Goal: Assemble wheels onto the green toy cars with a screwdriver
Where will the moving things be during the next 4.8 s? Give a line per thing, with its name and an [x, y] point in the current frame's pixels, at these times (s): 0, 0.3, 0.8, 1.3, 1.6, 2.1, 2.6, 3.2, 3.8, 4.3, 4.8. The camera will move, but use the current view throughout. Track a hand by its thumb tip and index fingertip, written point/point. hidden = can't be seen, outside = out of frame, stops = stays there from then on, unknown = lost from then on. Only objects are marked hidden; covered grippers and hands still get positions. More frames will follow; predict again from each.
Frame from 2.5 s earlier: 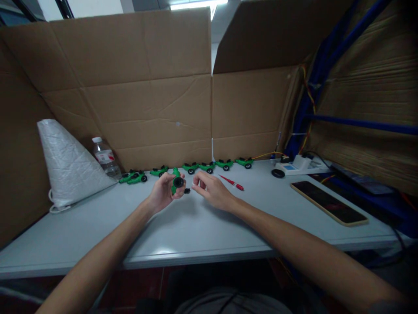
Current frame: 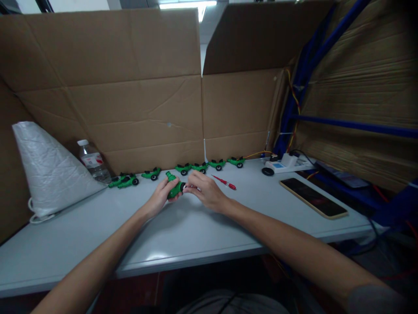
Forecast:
left hand: [179, 180]/[179, 184] [180, 181]/[180, 186] [176, 175]/[180, 188] [176, 176]/[177, 187] [175, 178]/[176, 186] [175, 177]/[176, 185] [178, 178]/[178, 186] [177, 175]/[180, 186] [180, 178]/[181, 194] [181, 177]/[182, 190] [179, 175]/[179, 185]
right hand: [184, 190]/[189, 191] [184, 189]/[190, 191] [182, 191]/[183, 186] [182, 192]/[181, 186] [181, 193]/[182, 188] [182, 191]/[183, 189] [184, 190]/[186, 189] [182, 187]/[186, 186] [180, 191]/[188, 191] [182, 190]/[188, 188] [184, 186]/[187, 185]

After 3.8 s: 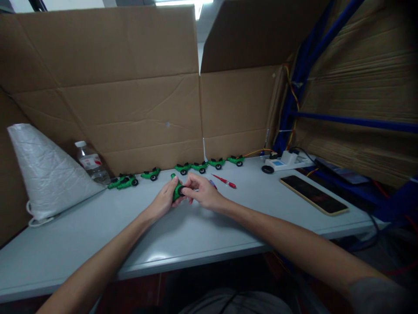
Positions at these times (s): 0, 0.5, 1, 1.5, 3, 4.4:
green toy vehicle: [177, 189] [178, 187] [176, 184] [164, 170] [177, 178] [181, 183]
small black plastic toy part: hidden hidden hidden [180, 191] [191, 173] [188, 178]
left hand: [180, 177]/[181, 194] [180, 176]/[182, 189] [179, 175]/[179, 184] [170, 171]/[164, 169] [178, 177]/[181, 171] [181, 180]/[183, 172]
right hand: [180, 191]/[188, 190] [182, 190]/[188, 187] [184, 186]/[187, 185] [192, 188]/[181, 185] [190, 176]/[190, 173] [190, 178]/[189, 174]

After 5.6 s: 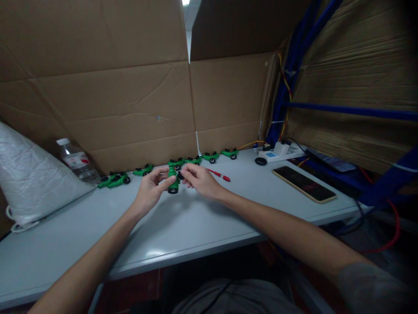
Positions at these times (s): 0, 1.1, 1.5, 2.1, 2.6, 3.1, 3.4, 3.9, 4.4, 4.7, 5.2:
green toy vehicle: [173, 179] [175, 179] [174, 179] [174, 184] [178, 183] [177, 181] [177, 187] [176, 184] [177, 185] [177, 185] [152, 173]
left hand: [176, 179]/[173, 171] [177, 180]/[168, 177] [177, 181]/[168, 179] [174, 180]/[172, 178] [180, 182]/[170, 181] [180, 186]/[175, 181] [178, 181]/[174, 183] [180, 186]/[170, 183] [180, 183]/[171, 183] [177, 179]/[175, 181] [145, 166]/[148, 169]
right hand: [181, 172]/[184, 179] [179, 173]/[182, 174] [178, 174]/[184, 176] [179, 179]/[183, 179] [181, 174]/[185, 180] [181, 173]/[186, 181] [180, 177]/[183, 182] [180, 175]/[184, 182] [182, 176]/[183, 183] [180, 177]/[182, 179] [174, 198]/[164, 190]

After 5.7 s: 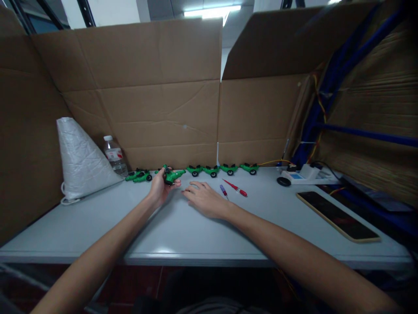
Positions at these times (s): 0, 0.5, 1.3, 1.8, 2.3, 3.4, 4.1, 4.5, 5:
green toy vehicle: [172, 176] [177, 174] [182, 178] [184, 178] [187, 182] [186, 180] [185, 180] [179, 178] [180, 179]
small black plastic toy part: [188, 194] [192, 199] [204, 177] [202, 176] [201, 177] [204, 176] [199, 186] [200, 192] [200, 198]
left hand: [166, 167]/[172, 169] [164, 162]/[178, 170] [177, 164]/[187, 172] [179, 165]/[189, 175] [178, 168]/[192, 179] [177, 167]/[191, 175] [177, 166]/[189, 175] [171, 164]/[183, 173] [174, 165]/[185, 173]
right hand: [189, 202]/[183, 197] [195, 201]/[192, 203] [199, 180]/[198, 180] [201, 178]/[199, 176] [201, 176]/[200, 177] [205, 173]/[200, 175] [201, 185]/[200, 185] [201, 198]/[193, 200] [200, 202]/[199, 203]

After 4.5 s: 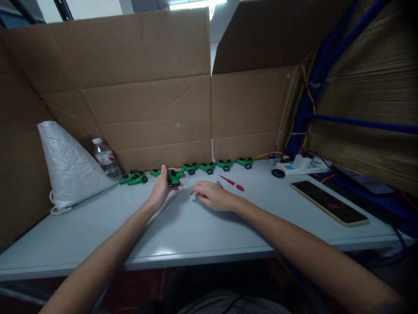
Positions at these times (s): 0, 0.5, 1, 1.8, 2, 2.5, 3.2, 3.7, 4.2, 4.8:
green toy vehicle: [174, 178] [176, 179] [186, 180] [190, 180] [190, 177] [192, 176] [191, 177] [192, 176] [194, 178] [188, 178]
small black plastic toy part: [197, 190] [198, 197] [197, 176] [192, 178] [193, 176] [193, 174] [198, 176] [199, 174] [196, 175] [193, 176]
left hand: [166, 164]/[178, 172] [168, 165]/[180, 173] [183, 173]/[190, 175] [191, 183]/[195, 178] [192, 184]/[195, 178] [194, 182]/[194, 178] [192, 189]/[191, 170] [194, 188]/[195, 173] [197, 189]/[200, 185] [191, 183]/[194, 190]
right hand: [199, 197]/[191, 199] [198, 201]/[197, 201] [197, 179]/[198, 177] [200, 178]/[199, 178] [200, 177]/[200, 178] [201, 177]/[204, 182] [199, 173]/[201, 181] [200, 174]/[205, 182] [202, 175]/[204, 182] [200, 179]/[199, 182]

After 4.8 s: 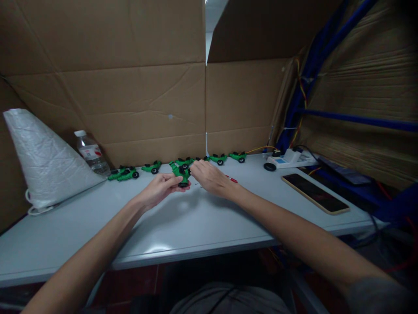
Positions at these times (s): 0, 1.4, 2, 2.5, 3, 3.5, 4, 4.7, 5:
green toy vehicle: [182, 174] [184, 174] [184, 171] [187, 172] [185, 171] [182, 176] [185, 171] [187, 189] [187, 192]
small black plastic toy part: [186, 171] hidden [186, 168] [187, 170] [188, 171] hidden hidden [190, 180] [190, 185]
left hand: [185, 178]/[188, 185] [187, 178]/[191, 185] [187, 178]/[191, 184] [191, 183]/[194, 177] [191, 180]/[192, 185] [185, 180]/[189, 188] [190, 183]/[191, 181] [190, 194]/[186, 188] [191, 197]/[186, 192]
right hand: [193, 174]/[192, 177] [193, 173]/[195, 176] [193, 171]/[194, 174] [193, 167]/[196, 175] [195, 170]/[196, 174] [192, 178]/[194, 178] [191, 167]/[195, 174] [196, 176]/[198, 181] [202, 188]/[201, 186]

